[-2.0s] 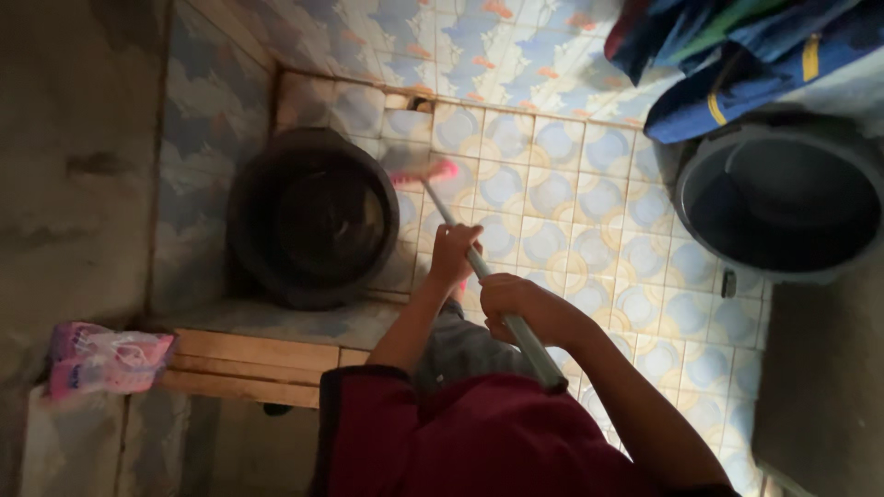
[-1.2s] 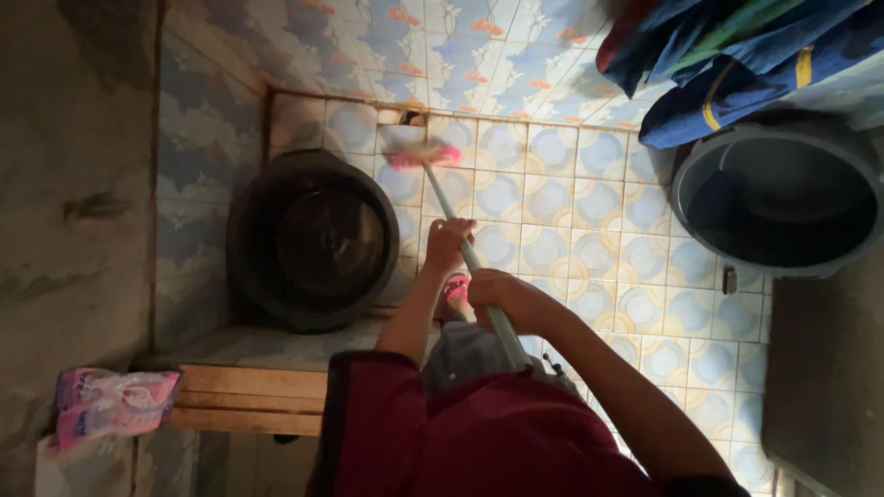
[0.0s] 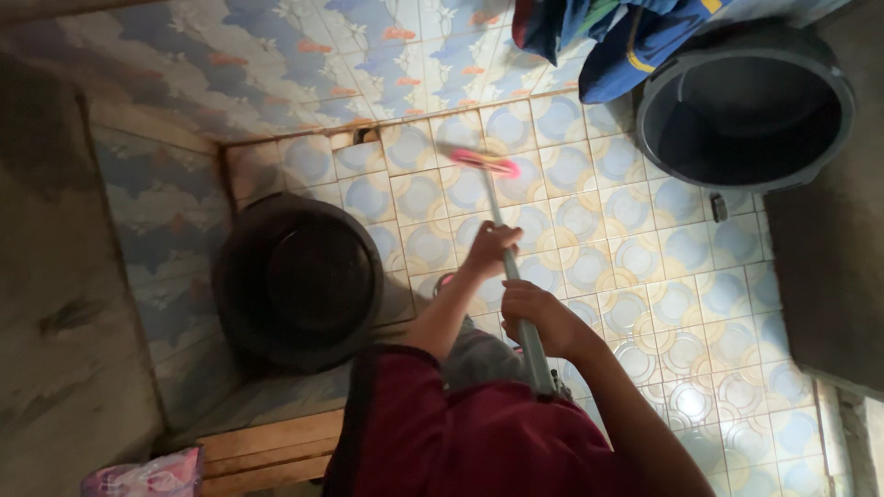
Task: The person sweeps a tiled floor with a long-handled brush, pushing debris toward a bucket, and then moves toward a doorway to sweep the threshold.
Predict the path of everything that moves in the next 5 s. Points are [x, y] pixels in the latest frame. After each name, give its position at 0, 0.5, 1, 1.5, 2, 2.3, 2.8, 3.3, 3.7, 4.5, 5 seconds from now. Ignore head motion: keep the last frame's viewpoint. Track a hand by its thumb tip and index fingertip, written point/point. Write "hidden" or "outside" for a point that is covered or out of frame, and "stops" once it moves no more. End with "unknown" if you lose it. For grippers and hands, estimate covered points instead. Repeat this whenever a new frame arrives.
long-handled brush with pink head: [510, 264] [544, 256] [532, 258] [558, 257] [608, 248] [624, 241] [693, 229] [707, 207] [680, 173] [672, 149] [667, 154]
left hand: [515, 246]/[516, 242] [541, 231]/[547, 225] [520, 234]/[523, 232] [555, 241]/[558, 238] [593, 233]/[605, 222] [605, 228]/[616, 219] [674, 217]/[688, 208] [676, 196]/[691, 191] [657, 178]/[664, 174] [644, 162]/[650, 158] [652, 166]/[658, 165]
right hand: [505, 326]/[517, 325] [550, 320]/[560, 317] [552, 313]/[558, 311] [561, 319]/[570, 313] [618, 311]/[618, 301] [642, 298]/[637, 290] [705, 284]/[721, 277] [752, 249]/[761, 253] [706, 195]/[719, 207] [700, 170]/[723, 183] [667, 157]/[683, 160]

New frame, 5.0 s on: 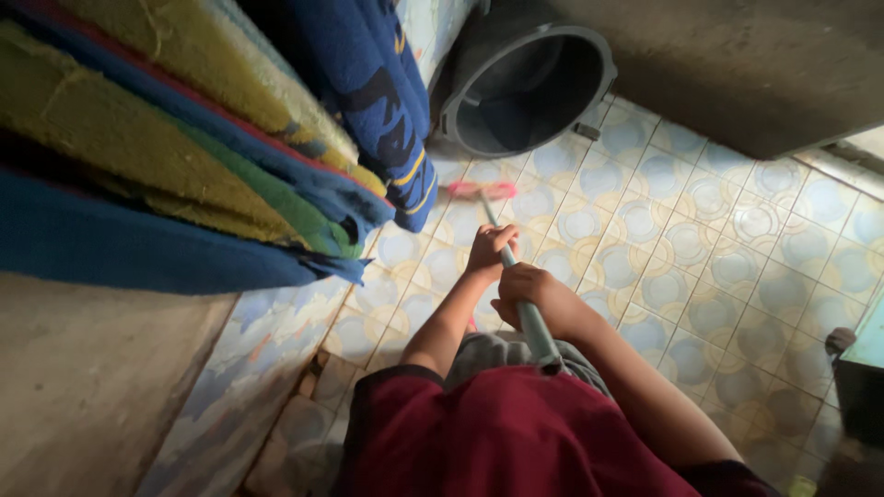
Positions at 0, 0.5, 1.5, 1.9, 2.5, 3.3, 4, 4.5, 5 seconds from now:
long-handled brush with pink head: [507, 257] [493, 186] [513, 121] [509, 120] [511, 115] [530, 113] [541, 120] [549, 143] [557, 167]
dark grey plastic tub: [526, 86] [526, 86] [526, 86] [526, 104] [524, 110] [561, 117] [563, 127] [552, 157] [552, 157]
left hand: [513, 239]/[516, 236] [495, 192]/[480, 173] [517, 132]/[511, 132] [517, 131]/[507, 127] [519, 126]/[512, 122] [532, 125]/[528, 123] [540, 130]/[537, 129] [540, 154]/[540, 152] [531, 180]/[524, 181]
right hand: [500, 310]/[511, 307] [511, 192]/[506, 178] [547, 117]/[543, 89] [536, 108]/[525, 94] [538, 97]/[538, 95] [596, 106]/[593, 100] [608, 107]/[606, 105] [576, 115]/[581, 85] [576, 168]/[566, 149]

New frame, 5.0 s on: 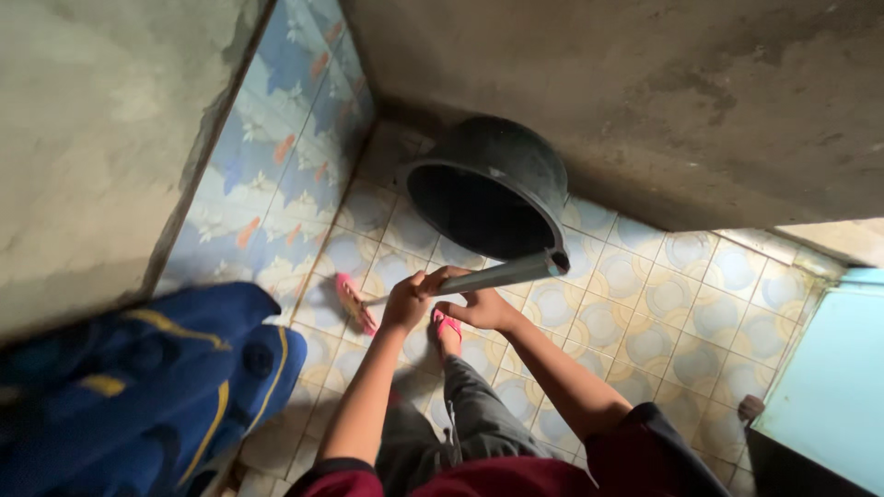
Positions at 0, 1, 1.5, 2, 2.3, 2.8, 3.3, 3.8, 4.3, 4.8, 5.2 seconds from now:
long-handled brush with pink head: [445, 286] [366, 381] [370, 387] [372, 386] [369, 384] [367, 393] [368, 400] [367, 403] [371, 410] stops
left hand: [435, 285]/[430, 284] [391, 340]/[395, 332] [392, 339]/[396, 332] [395, 338]/[399, 332] [394, 337]/[394, 333] [397, 345]/[389, 344] [399, 351]/[391, 351] [395, 352]/[388, 358] [396, 356]/[390, 362] [404, 358]/[395, 367] [405, 364]/[394, 371]
right hand: [442, 310]/[429, 295] outside/[352, 491] outside outside outside/[349, 493] outside outside outside outside outside outside

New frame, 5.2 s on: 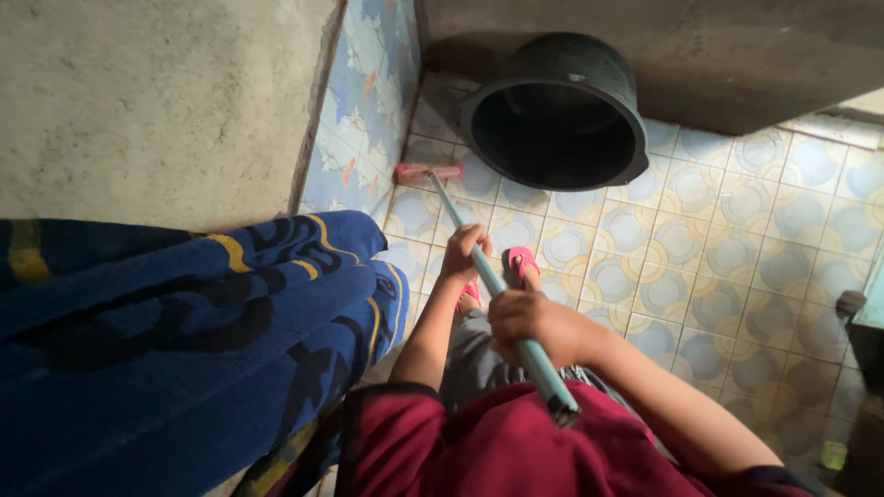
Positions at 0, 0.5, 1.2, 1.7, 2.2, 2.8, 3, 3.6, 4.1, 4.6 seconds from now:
long-handled brush with pink head: [482, 264] [483, 270] [494, 266] [497, 263] [510, 266] [508, 263] [516, 257] [513, 248] [513, 242] [500, 230]
left hand: [487, 236]/[477, 243] [491, 243]/[479, 248] [497, 238]/[489, 242] [499, 239]/[491, 242] [511, 241]/[503, 243] [508, 235]/[505, 234] [517, 232]/[517, 230] [511, 220]/[511, 218] [506, 210]/[510, 205] [492, 197]/[494, 188]
right hand: [502, 357]/[501, 347] [500, 357]/[506, 348] [512, 352]/[517, 345] [518, 349]/[533, 340] [538, 352]/[547, 348] [541, 347]/[546, 341] [534, 340]/[540, 335] [538, 332]/[544, 325] [545, 322]/[554, 317] [534, 309]/[534, 305]

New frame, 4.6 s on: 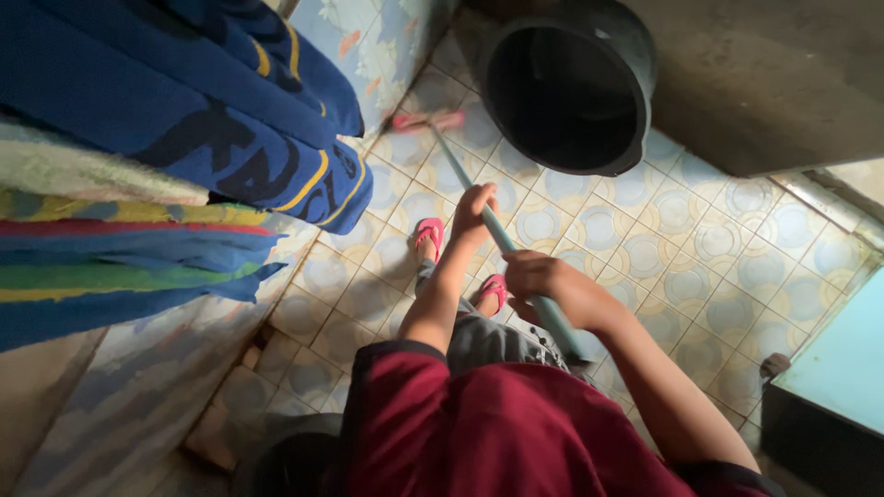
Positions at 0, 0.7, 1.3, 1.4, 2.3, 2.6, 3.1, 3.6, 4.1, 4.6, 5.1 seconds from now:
long-handled brush with pink head: [496, 229] [488, 217] [499, 222] [501, 224] [506, 224] [508, 220] [512, 214] [508, 220] [518, 205] [512, 222] [507, 230]
left hand: [491, 199]/[495, 191] [493, 186]/[494, 176] [500, 194]/[502, 189] [498, 203]/[500, 196] [505, 202]/[507, 193] [505, 196]/[507, 193] [510, 184]/[515, 175] [508, 194]/[510, 192] [518, 188]/[522, 176] [506, 199]/[511, 189] [500, 208]/[503, 200]
right hand: [519, 308]/[520, 303] [499, 293]/[507, 287] [511, 291]/[518, 290] [523, 295]/[534, 292] [527, 291]/[533, 286] [528, 283]/[537, 278] [527, 285]/[531, 284] [517, 288]/[525, 286] [529, 274]/[538, 271] [534, 285]/[540, 284] [532, 286]/[547, 287]

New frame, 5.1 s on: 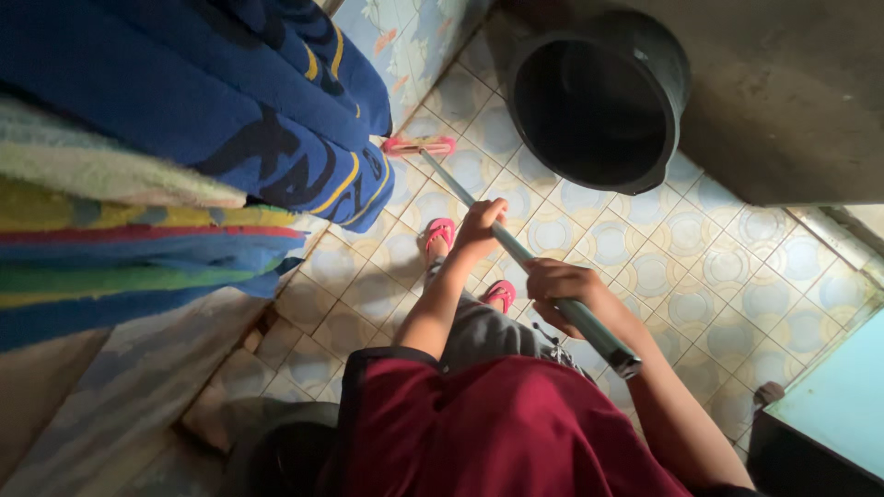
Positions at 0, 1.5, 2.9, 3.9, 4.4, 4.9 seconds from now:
long-handled brush with pink head: [510, 244] [504, 230] [516, 223] [511, 254] [495, 274] [505, 274]
left hand: [502, 218]/[506, 211] [500, 206]/[504, 199] [506, 200]/[510, 191] [501, 222]/[504, 215] [490, 245]/[490, 239] [505, 245]/[508, 238]
right hand: [534, 306]/[550, 309] [524, 308]/[528, 307] [538, 300]/[546, 295] [549, 334]/[552, 332] [533, 354]/[547, 349] [525, 359]/[533, 356]

